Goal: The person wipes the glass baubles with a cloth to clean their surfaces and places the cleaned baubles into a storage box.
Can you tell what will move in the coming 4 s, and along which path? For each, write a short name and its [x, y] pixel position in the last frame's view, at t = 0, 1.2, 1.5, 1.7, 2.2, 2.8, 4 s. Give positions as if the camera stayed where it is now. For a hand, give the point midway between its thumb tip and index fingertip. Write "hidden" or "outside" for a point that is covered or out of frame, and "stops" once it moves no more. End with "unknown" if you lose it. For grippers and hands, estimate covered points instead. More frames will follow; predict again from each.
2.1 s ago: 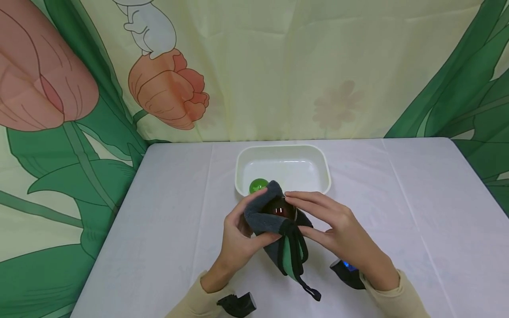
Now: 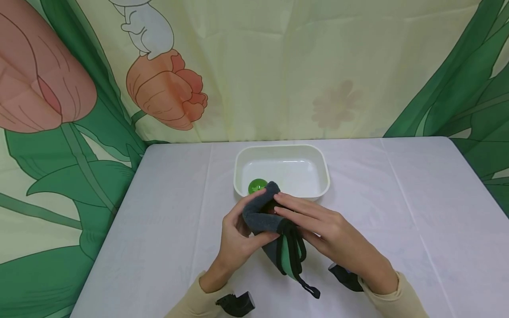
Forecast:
dark red glass bauble: [272, 209] [280, 212] [282, 212] [282, 211] [283, 214] [278, 211] [272, 210]

